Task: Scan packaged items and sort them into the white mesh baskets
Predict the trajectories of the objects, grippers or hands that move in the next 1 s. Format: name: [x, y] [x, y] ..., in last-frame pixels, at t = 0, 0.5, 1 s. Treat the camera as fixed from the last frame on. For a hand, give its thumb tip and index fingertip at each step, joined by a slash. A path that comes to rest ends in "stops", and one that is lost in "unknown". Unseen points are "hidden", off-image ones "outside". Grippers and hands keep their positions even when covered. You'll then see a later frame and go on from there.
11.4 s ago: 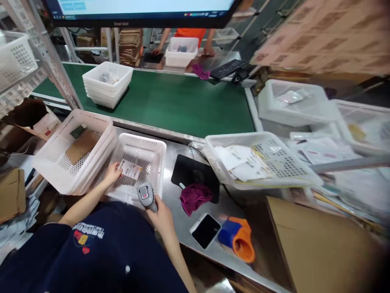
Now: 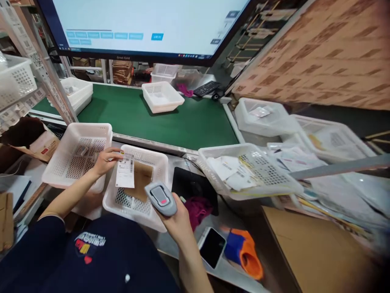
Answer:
gray barcode scanner: [161, 199] [155, 209] [143, 190]
left hand: [117, 157]/[122, 159] [108, 156]/[113, 153] [98, 149]/[97, 138]
right hand: [156, 203]/[159, 199] [152, 215]/[153, 210] [146, 199]/[144, 191]

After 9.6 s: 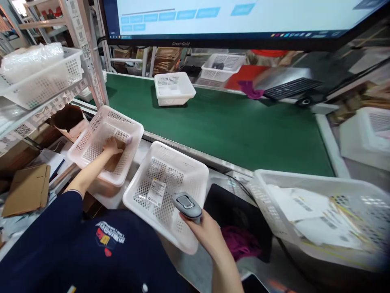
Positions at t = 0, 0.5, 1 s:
gray barcode scanner: [188, 206] [182, 205] [176, 175]
small purple packet: [122, 137] [130, 132] [163, 153]
left hand: [122, 151]/[114, 138] [135, 128]/[134, 128] [159, 152]/[159, 146]
right hand: [182, 213]/[187, 211] [176, 211]/[181, 209] [173, 185]/[175, 173]

